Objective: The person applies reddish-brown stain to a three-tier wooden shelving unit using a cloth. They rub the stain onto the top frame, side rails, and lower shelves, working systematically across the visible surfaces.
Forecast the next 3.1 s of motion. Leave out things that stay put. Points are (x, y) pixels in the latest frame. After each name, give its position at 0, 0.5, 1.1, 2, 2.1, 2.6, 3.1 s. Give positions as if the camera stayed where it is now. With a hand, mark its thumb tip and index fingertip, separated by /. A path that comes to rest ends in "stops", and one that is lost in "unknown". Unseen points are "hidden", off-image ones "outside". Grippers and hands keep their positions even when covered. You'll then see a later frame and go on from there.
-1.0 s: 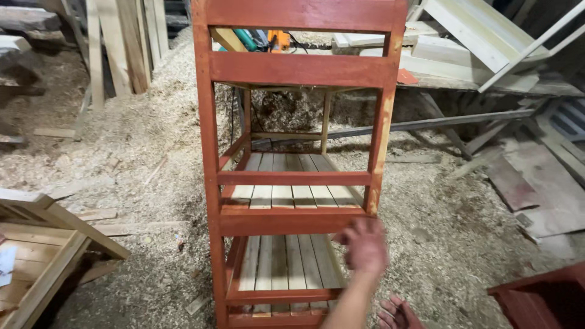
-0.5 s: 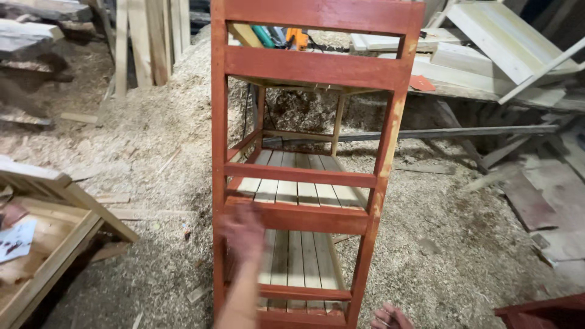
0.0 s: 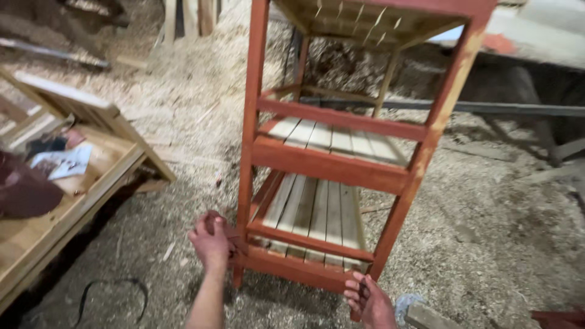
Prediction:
reddish-brown stained cloth: (229, 239) (267, 256) (366, 273) (250, 280) (269, 278) outside outside
left hand: (219, 208)/(203, 201) (259, 215)/(242, 210) (378, 263)/(366, 249) (244, 258)/(233, 249) (266, 261)/(251, 253) outside/(381, 317) outside/(349, 325)
right hand: (366, 262)/(348, 261) (366, 288)/(347, 288) (408, 312)/(390, 307) (362, 317)/(349, 317) (369, 322)/(354, 321) outside outside

